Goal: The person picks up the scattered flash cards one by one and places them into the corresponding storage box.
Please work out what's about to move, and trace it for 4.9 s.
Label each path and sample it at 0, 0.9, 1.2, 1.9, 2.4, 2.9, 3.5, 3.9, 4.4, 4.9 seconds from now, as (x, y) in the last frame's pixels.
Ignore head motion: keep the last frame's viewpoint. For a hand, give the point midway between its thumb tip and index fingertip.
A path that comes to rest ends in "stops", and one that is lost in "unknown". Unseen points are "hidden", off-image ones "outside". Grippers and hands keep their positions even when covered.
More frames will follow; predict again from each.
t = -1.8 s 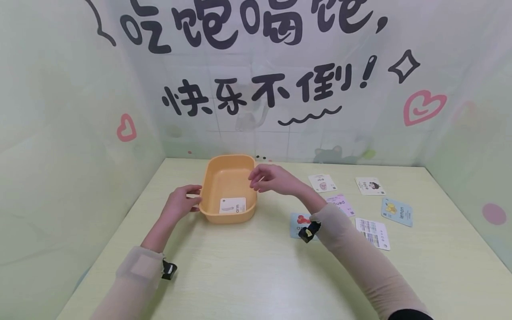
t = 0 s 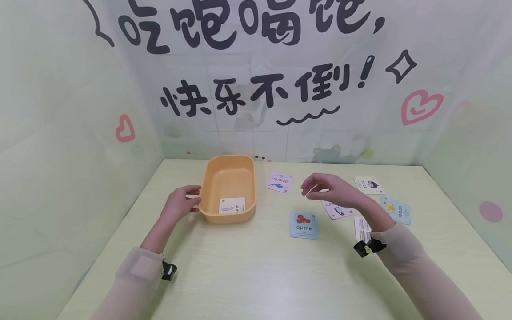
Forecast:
right hand: (298, 194) (328, 203) (341, 202) (361, 210) (367, 216) (370, 223) (370, 229) (370, 230) (372, 234) (370, 235)

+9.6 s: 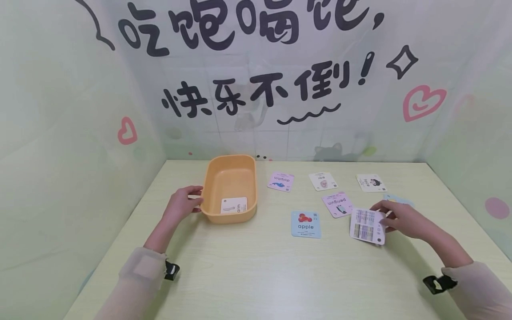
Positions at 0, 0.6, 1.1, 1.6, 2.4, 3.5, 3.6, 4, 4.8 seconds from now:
white flash card with striped rows of text: (367, 226) (364, 224) (362, 222) (358, 218) (346, 210) (328, 203) (326, 202) (319, 199) (308, 192)
right hand: (368, 219) (364, 216) (362, 214) (358, 210) (346, 202) (327, 195) (325, 194) (318, 191) (308, 184)

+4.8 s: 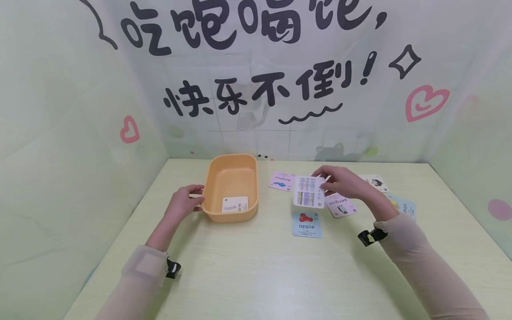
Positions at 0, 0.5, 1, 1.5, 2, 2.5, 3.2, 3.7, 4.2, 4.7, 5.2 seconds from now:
white flash card with striped rows of text: (309, 192) (299, 188) (293, 188) (284, 187) (273, 187) (261, 187) (246, 183) (244, 190) (237, 203) stops
right hand: (309, 183) (299, 180) (293, 179) (284, 179) (271, 178) (260, 178) (249, 175) (245, 181) (247, 185) (270, 184) (292, 184)

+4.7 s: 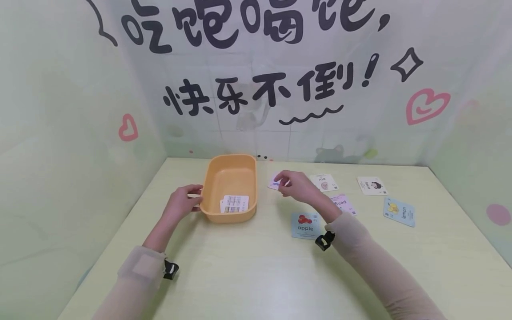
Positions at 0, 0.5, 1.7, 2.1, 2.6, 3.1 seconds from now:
right hand: (270, 185) (291, 185) (336, 188) (351, 189) (368, 190) (380, 192)

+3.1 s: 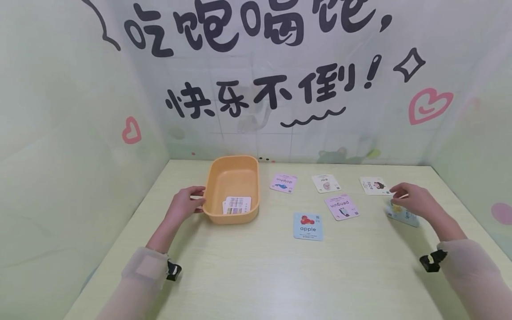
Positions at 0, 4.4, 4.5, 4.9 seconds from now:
blue lemon flash card: (402, 212) hidden (401, 206) (400, 200)

